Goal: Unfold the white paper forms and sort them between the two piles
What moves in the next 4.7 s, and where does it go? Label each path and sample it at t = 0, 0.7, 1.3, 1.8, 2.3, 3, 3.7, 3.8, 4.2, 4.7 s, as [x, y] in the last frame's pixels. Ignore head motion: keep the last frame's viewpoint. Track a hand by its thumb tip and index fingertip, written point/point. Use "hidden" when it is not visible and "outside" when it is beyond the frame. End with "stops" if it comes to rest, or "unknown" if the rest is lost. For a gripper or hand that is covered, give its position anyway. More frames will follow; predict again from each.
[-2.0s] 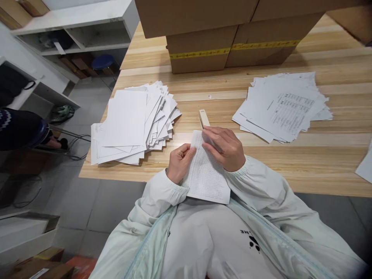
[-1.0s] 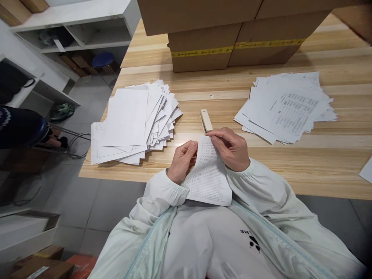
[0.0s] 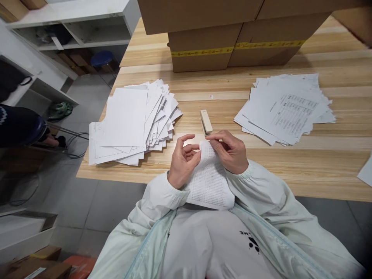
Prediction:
white sheet with dense printed table: [210, 178] [213, 174] [226, 168] [285, 231] [242, 179] [218, 158] [250, 156] [238, 156] [249, 153] [231, 174]
small hole-punched white form: hidden hidden [203, 139] [205, 151] [199, 155] hidden hidden hidden hidden hidden
left hand: [207, 154]/[195, 139] [204, 160]/[203, 162] [198, 158]/[191, 139] [191, 159]/[191, 139] [179, 143]/[190, 140] [202, 156]/[187, 129] [213, 150]/[212, 146] [214, 149]/[211, 145] [217, 151]/[206, 137] [208, 160]/[211, 156]
right hand: [212, 140]/[205, 140] [217, 139]/[218, 129] [247, 170]/[237, 167] [350, 200]/[304, 186] [247, 147]/[248, 140] [233, 149]/[239, 132] [239, 153]/[245, 150] [237, 152]/[242, 148] [248, 151]/[252, 148] [242, 159]/[245, 145]

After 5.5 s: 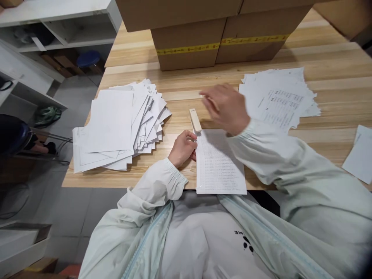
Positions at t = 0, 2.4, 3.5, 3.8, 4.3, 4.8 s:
white sheet with dense printed table: [220, 164] [275, 104] stops
blank white sheet: [110, 121] [110, 121] [108, 118] [106, 99] [182, 147] [183, 160]
left hand: [198, 146]/[195, 138] [136, 135]/[129, 125] [121, 142]/[120, 130] [110, 137]/[114, 135] [185, 181]/[194, 173] [164, 144]/[164, 138]
right hand: [202, 100]/[198, 97] [257, 126]/[264, 111] [205, 142]/[197, 136] [206, 142]/[200, 136] [190, 148]/[190, 138] [194, 151]/[192, 139]

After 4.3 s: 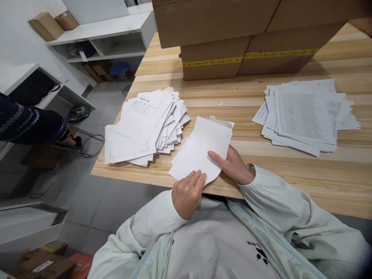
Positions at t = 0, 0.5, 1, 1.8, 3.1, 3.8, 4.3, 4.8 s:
blank white sheet: [202, 150] [202, 162] [205, 164] [228, 154] [225, 149] [216, 153] [203, 144] [203, 144]
white sheet with handwriting and circled marks: hidden hidden hidden [139, 116] [155, 114] stops
left hand: [201, 184]/[210, 176] [186, 144]/[184, 140] [189, 147]/[188, 144] [124, 101]/[118, 107] [205, 158]/[201, 136] [199, 149]/[181, 133] [216, 159]/[205, 149] [214, 157]/[202, 148]
right hand: [209, 152]/[208, 142] [213, 154]/[211, 144] [220, 152]/[225, 132] [239, 135]/[233, 132] [245, 134]/[243, 137] [239, 139]/[230, 133] [203, 170]/[209, 138] [202, 174]/[210, 139]

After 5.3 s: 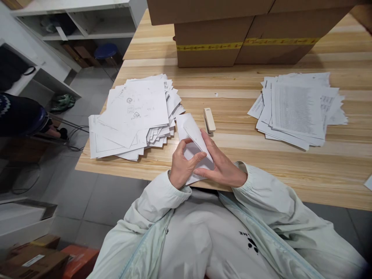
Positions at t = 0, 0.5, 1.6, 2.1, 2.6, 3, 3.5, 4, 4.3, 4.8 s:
blank white sheet: [196, 139] [202, 135] [201, 146] [264, 115] [229, 123] [205, 128] [217, 144] [223, 136] [227, 142] [234, 173]
small printed receipt with logo: [183, 130] [182, 126] [191, 115] [197, 142] [195, 145] hidden hidden hidden hidden hidden
left hand: [207, 151]/[195, 142] [194, 144]/[193, 141] [171, 138]/[160, 123] [177, 135]/[180, 134] [175, 133]/[181, 133] [181, 135]/[192, 136] [204, 140]/[204, 130] [203, 138]/[202, 129] [202, 140]/[197, 132] [210, 161]/[213, 157]
right hand: [194, 172]/[204, 131] [199, 162]/[223, 122] [223, 139]/[216, 139] [246, 132]/[228, 132] unknown

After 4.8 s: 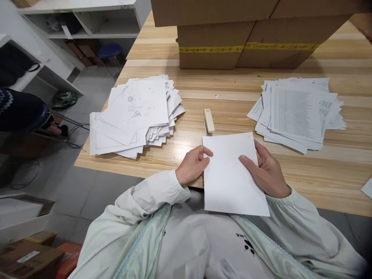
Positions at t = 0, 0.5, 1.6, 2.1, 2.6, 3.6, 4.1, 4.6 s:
blank white sheet: [231, 174] [233, 166] [214, 155] [287, 104] [282, 105] stops
white sheet with handwriting and circled marks: [145, 103] [145, 103] [145, 103] [145, 103] [144, 100] [204, 151] [206, 155] [206, 161]
left hand: [208, 162]/[211, 157] [210, 153]/[214, 148] [191, 152]/[194, 156] [158, 130]/[154, 119] [152, 123]/[153, 116] [190, 140]/[178, 123] [194, 142]/[183, 126] [190, 141]/[185, 128]
right hand: [239, 157]/[246, 137] [254, 120]/[253, 109] [230, 162]/[223, 160] [283, 120]/[301, 112] [284, 114]/[305, 95] [218, 141]/[218, 124] [220, 139]/[227, 116] [225, 139]/[223, 141]

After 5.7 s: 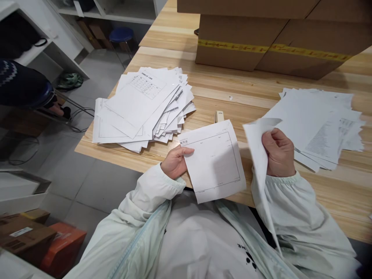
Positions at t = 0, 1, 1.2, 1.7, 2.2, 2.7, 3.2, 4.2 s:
white sheet with handwriting and circled marks: hidden [223, 149] [221, 147] [230, 181] [231, 169] [226, 176] [222, 179] [302, 118]
left hand: [195, 149]/[202, 135] [232, 173]/[236, 144] [225, 157]/[220, 151] [219, 175]/[216, 165] [214, 159]/[220, 156] [213, 157]/[219, 154] [211, 159]/[214, 156] [148, 117]/[139, 101]

